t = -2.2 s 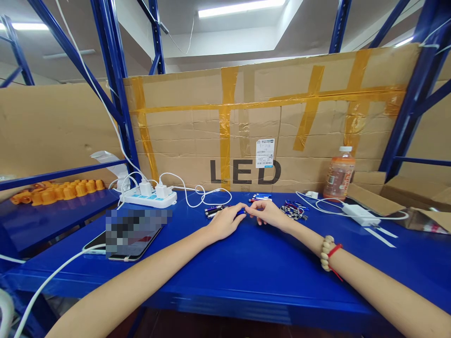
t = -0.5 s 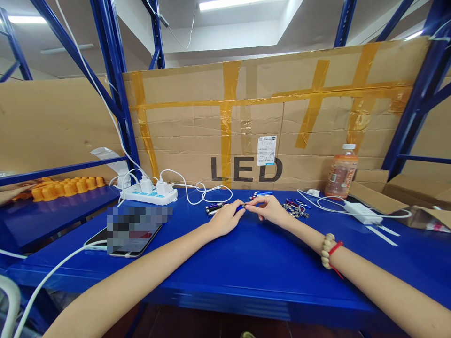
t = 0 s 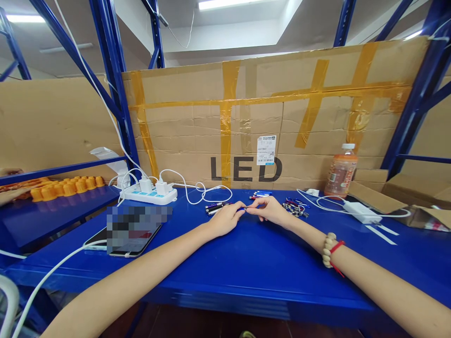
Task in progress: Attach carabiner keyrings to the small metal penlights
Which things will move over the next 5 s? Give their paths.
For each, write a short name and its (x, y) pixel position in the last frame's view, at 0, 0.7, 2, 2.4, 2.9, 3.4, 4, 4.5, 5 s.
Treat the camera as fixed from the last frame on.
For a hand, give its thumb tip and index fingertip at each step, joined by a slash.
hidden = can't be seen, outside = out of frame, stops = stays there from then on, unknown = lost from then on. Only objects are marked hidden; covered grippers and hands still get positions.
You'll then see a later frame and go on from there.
right hand: (246, 210)/(249, 212) (245, 205)/(244, 206) (249, 215)/(252, 216) (246, 214)/(256, 218) (244, 210)/(253, 215) (245, 207)/(246, 205) (246, 210)/(247, 210) (247, 210)/(249, 210) (250, 214)/(254, 214)

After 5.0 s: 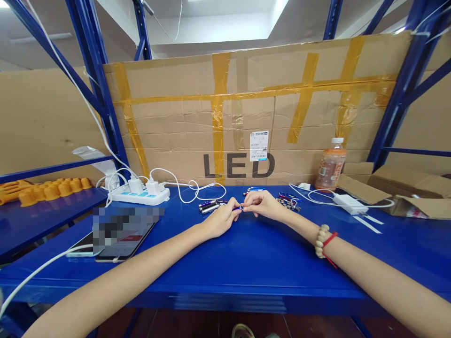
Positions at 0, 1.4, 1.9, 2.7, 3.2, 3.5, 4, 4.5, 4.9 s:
blue metal penlight: (237, 208) (234, 203) (233, 200) (233, 201) (233, 201) (233, 201) (232, 204) stops
small carabiner keyring: (242, 207) hidden (237, 198) stops
left hand: (240, 210)/(239, 213) (237, 205)/(240, 204) (235, 201)/(238, 203) (236, 203)/(237, 206) (236, 203)/(237, 206) (236, 203)/(237, 206) stops
right hand: (243, 211)/(247, 210) (237, 203)/(243, 207) (238, 202)/(236, 200) (239, 203)/(235, 200) (239, 203)/(235, 201) stops

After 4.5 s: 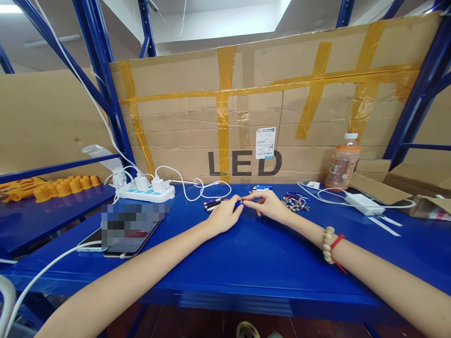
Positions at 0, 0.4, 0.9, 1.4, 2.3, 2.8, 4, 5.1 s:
right hand: (244, 203)/(241, 201) (244, 204)/(242, 203) (243, 205)/(243, 204) (243, 207)/(243, 206) (244, 208)/(244, 209) stops

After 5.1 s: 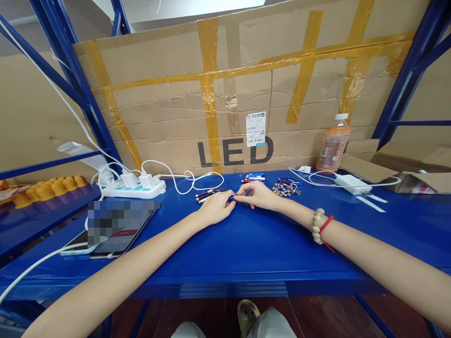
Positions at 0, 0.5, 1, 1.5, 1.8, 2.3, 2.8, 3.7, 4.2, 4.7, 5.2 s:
blue metal penlight: (230, 199) (231, 199) (232, 197) (230, 195) (229, 192) (230, 191) (230, 189) (231, 191) stops
small carabiner keyring: (235, 195) (236, 196) (240, 199) (237, 198) (237, 195) (242, 196) (239, 187) (237, 190) (240, 195) (238, 195) (238, 191)
left hand: (234, 201)/(234, 202) (234, 202)/(235, 202) (236, 198)/(237, 200) (236, 196)/(237, 198) (232, 194)/(236, 193) (234, 194)/(237, 194) (234, 193)/(238, 189) (234, 193)/(239, 191) (237, 199)/(240, 200) (236, 198)/(238, 198) (236, 196)/(238, 195)
right hand: (235, 199)/(237, 200) (236, 199)/(237, 200) (236, 195)/(236, 198) (240, 202)/(236, 200) (238, 198)/(235, 195) (240, 199)/(244, 195) (240, 188)/(238, 188) (238, 194)/(236, 192) (240, 201)/(243, 200) (237, 198)/(241, 200) (237, 195)/(237, 196)

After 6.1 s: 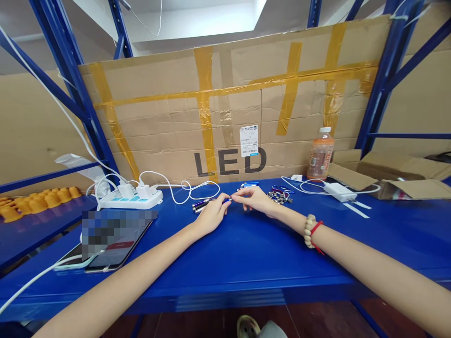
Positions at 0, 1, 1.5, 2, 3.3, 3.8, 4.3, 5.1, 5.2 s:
right hand: (233, 197)/(230, 199) (231, 202)/(236, 206) (230, 202)/(235, 205) (230, 202)/(234, 205) (233, 202)/(235, 206) (231, 201)/(231, 201) (234, 206)/(234, 204) (231, 206)/(237, 208) (231, 206)/(236, 208)

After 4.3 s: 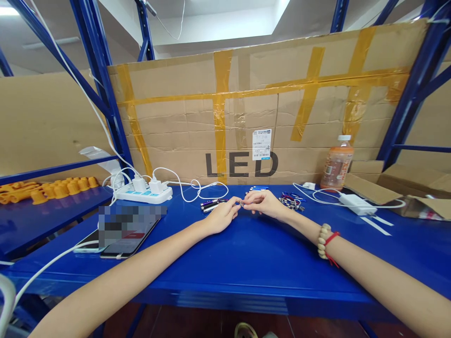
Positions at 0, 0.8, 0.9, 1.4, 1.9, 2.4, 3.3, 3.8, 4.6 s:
right hand: (244, 208)/(244, 207) (241, 208)/(247, 211) (241, 208)/(246, 211) (242, 207)/(247, 213) (240, 208)/(246, 217) (240, 208)/(243, 219) (239, 206)/(243, 219) (240, 201)/(243, 209) (241, 203)/(240, 198)

